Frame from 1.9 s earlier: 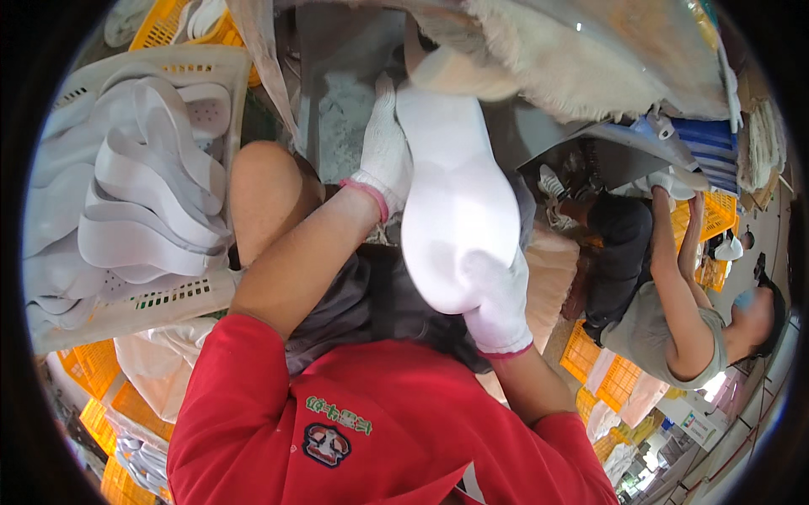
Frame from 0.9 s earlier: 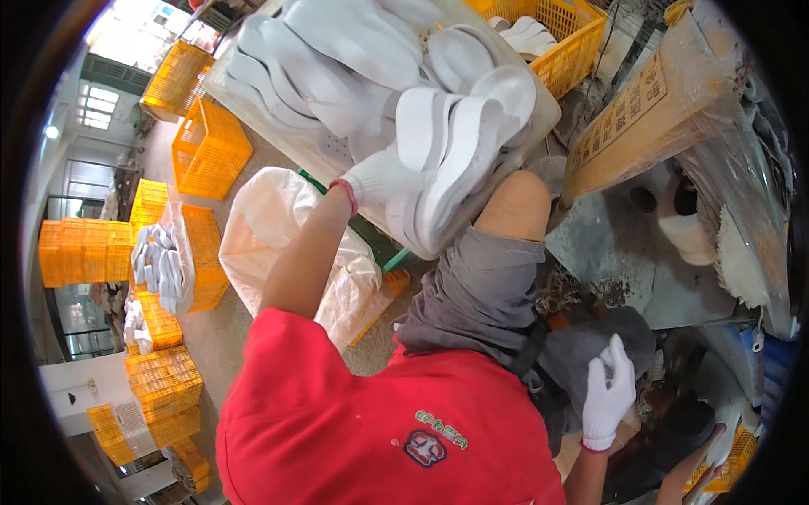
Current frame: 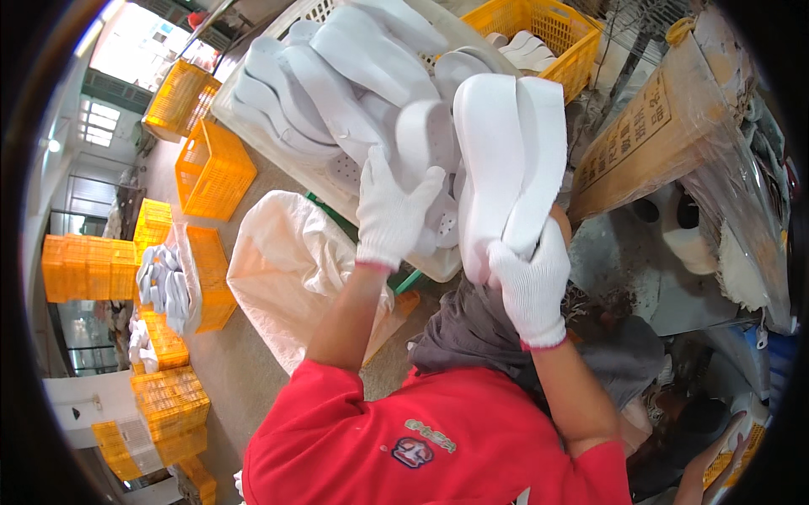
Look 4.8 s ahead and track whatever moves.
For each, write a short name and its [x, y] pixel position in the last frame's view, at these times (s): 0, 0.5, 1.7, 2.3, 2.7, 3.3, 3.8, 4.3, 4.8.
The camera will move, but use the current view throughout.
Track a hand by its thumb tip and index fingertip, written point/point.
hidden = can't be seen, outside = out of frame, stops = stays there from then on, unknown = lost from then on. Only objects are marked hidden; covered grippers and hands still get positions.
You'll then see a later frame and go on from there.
white shoe sole: [423, 158] [319, 230] [681, 282] [664, 318] [706, 313] [685, 317] [661, 268] [665, 267] [654, 286]
white shoe sole: [488, 170] [469, 171] stops
white shoe sole: [537, 164] hidden hidden hidden hidden [458, 221] stops
left hand: [434, 185]/[380, 148] [307, 232]/[314, 205] [652, 241]/[637, 240] [666, 299]/[666, 288] [691, 271]/[685, 282] [693, 287]/[686, 289] [661, 243]/[665, 250] [662, 282]/[660, 255] [666, 235]/[669, 239]
right hand: [492, 240]/[508, 218] [484, 221]/[473, 208] [700, 304]/[700, 294] [696, 295]/[696, 285] [698, 320]/[723, 328] [663, 348]/[687, 315] [648, 297]/[662, 273] [655, 259]/[666, 257] [627, 299]/[633, 273]

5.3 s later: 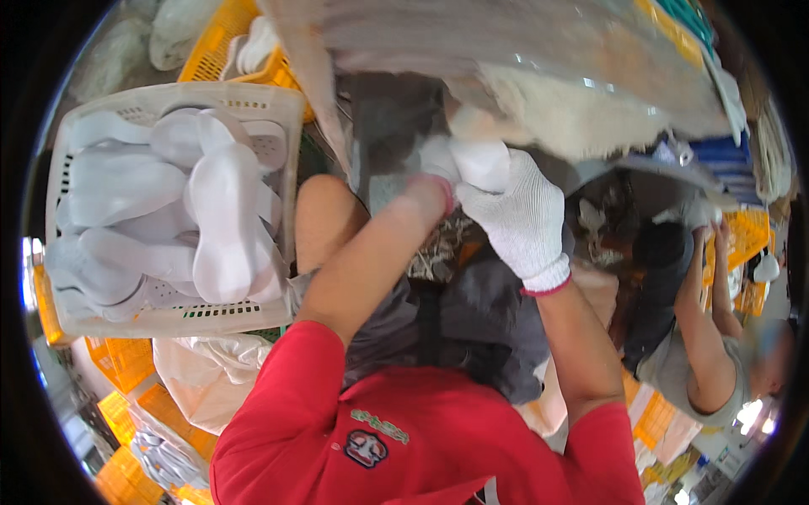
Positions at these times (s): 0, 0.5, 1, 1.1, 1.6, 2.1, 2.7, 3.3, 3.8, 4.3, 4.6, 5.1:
white shoe sole: [480, 162] [486, 196] [507, 240] [509, 211] hidden hidden hidden hidden hidden hidden hidden hidden
white shoe sole: hidden hidden hidden hidden hidden hidden [358, 321] [470, 258] [494, 186] [499, 228] [510, 229] [504, 246]
left hand: [484, 128]/[482, 125] [479, 143]/[493, 155] [482, 150]/[497, 141] [492, 143]/[494, 133] [187, 232]/[133, 231] unknown
right hand: [459, 205]/[493, 173] [479, 244]/[488, 216] [521, 286]/[515, 256] [537, 263]/[524, 239] [571, 318]/[586, 299] [492, 291]/[494, 265] [409, 354]/[386, 302] [503, 321]/[493, 267] [525, 190]/[512, 167] [516, 274]/[521, 216] [509, 280]/[523, 228] [506, 291]/[519, 236]

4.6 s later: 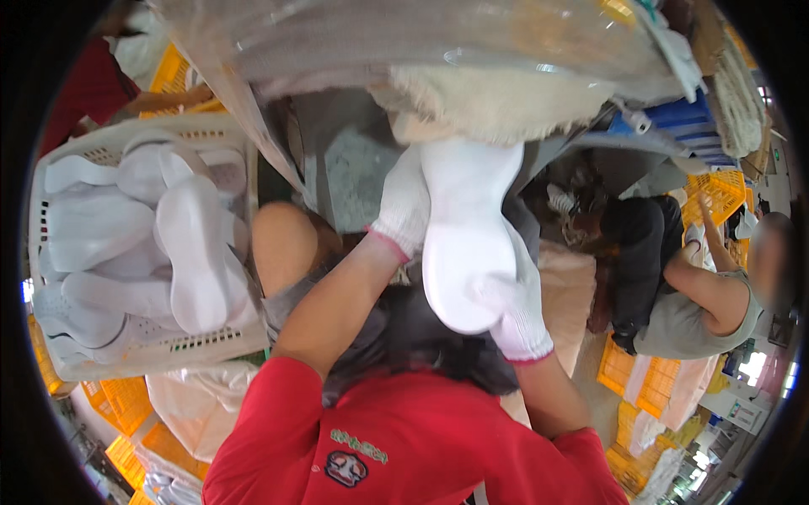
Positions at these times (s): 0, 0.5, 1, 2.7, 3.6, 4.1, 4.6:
white shoe sole: [195, 252] [195, 252] [195, 252] [195, 252] [452, 254] [529, 174] [441, 197]
white shoe sole: [469, 227] [466, 244] [468, 250] hidden hidden hidden hidden
left hand: [442, 163]/[447, 144] [431, 174]/[439, 157] [453, 260]/[476, 227] unknown
right hand: [473, 278]/[484, 224] [473, 289]/[481, 232] [508, 325]/[520, 266] [295, 331]/[287, 301] [513, 306]/[505, 283] [547, 205]/[565, 172] [512, 131]/[501, 128]

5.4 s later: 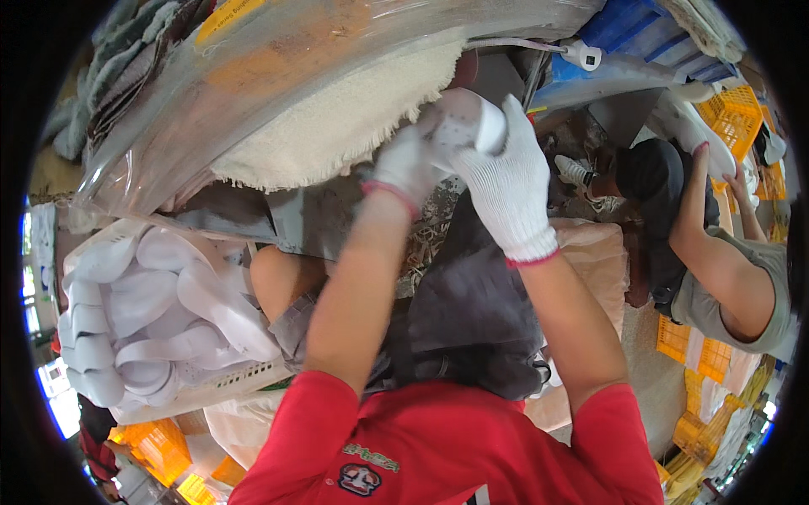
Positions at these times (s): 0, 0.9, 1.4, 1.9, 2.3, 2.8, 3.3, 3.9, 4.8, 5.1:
white shoe sole: [465, 122] [395, 207] [388, 171] [428, 255] [411, 243] [393, 192] [414, 204] [438, 217] [423, 244] [399, 245]
left hand: [417, 120]/[430, 132] [340, 158]/[392, 139] [404, 176]/[404, 160] [387, 152]/[412, 156] [384, 168]/[411, 167] [380, 153]/[394, 148] [396, 158]/[410, 148] [365, 148]/[376, 129] [351, 175]/[360, 147] [307, 188]/[337, 166]
right hand: [463, 141]/[511, 102] [415, 247]/[389, 215] [340, 199]/[355, 181] [376, 248]/[376, 206] [386, 310]/[413, 246] [367, 229]/[389, 191] [396, 268]/[395, 238] [452, 280]/[448, 244] [414, 269]/[423, 210] [405, 287]/[407, 225]

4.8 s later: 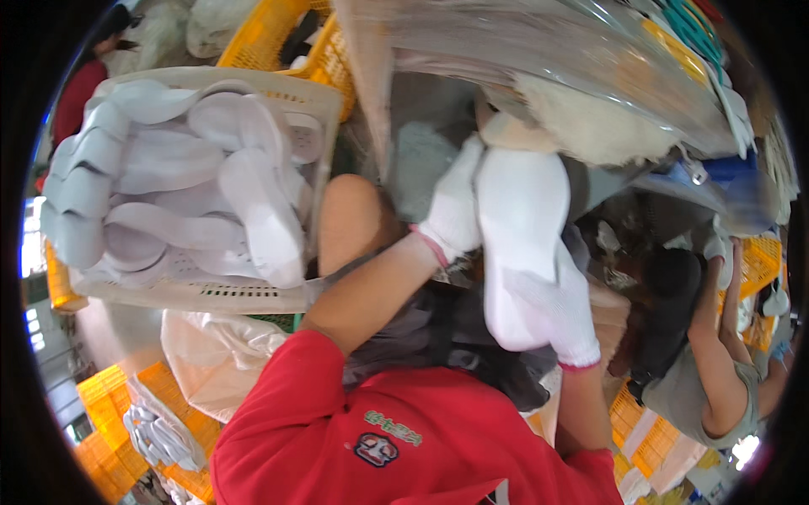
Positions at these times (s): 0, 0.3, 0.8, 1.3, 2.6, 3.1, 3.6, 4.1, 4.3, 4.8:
white shoe sole: [522, 242] [492, 233] [510, 235] [620, 322] hidden hidden hidden hidden hidden hidden
white shoe sole: [262, 217] [262, 217] [262, 217] [262, 217] [509, 167] [531, 236] [548, 153] [577, 205] [513, 222] [510, 172]
left hand: [499, 153]/[506, 134] [434, 140]/[465, 136] [492, 165]/[483, 155] [437, 241]/[403, 195] [481, 152]/[464, 152] [560, 207]/[557, 186] [529, 153]/[515, 143] [564, 174]/[567, 179] [492, 145]/[543, 176] [509, 166]/[494, 132]
right hand: [514, 260]/[531, 214] [494, 272]/[520, 220] [531, 209]/[504, 202] [587, 354]/[594, 338] [588, 168]/[580, 153] [577, 178]/[575, 164] [586, 168]/[604, 154] [583, 242]/[579, 209] [521, 271]/[521, 237] [503, 179]/[515, 161]

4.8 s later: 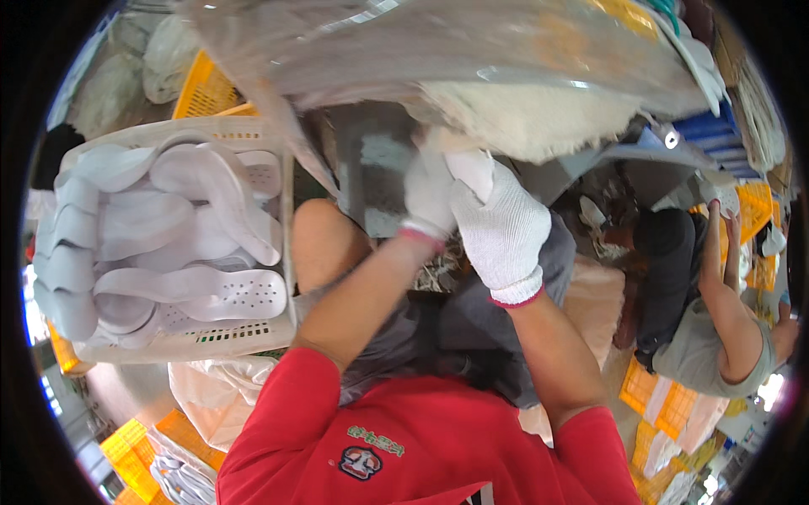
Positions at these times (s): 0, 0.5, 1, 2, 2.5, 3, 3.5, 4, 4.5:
white shoe sole: [470, 170] [470, 166] [468, 239] [462, 171] [481, 214] [495, 253] [518, 253] [470, 232] [474, 242]
left hand: [467, 165]/[446, 133] [483, 169]/[482, 155] [458, 158]/[468, 152] [415, 118]/[456, 124] [422, 150]/[475, 146] [429, 163]/[462, 158] [472, 199]/[491, 207] [383, 137]/[433, 122] [455, 185]/[421, 134]
right hand: [456, 183]/[466, 162] [455, 194]/[471, 161] [455, 219]/[448, 184] [440, 225]/[467, 193] [444, 237]/[468, 177] [511, 288]/[506, 262] [549, 320]/[543, 279] [470, 261]/[481, 193] [466, 289]/[484, 222]

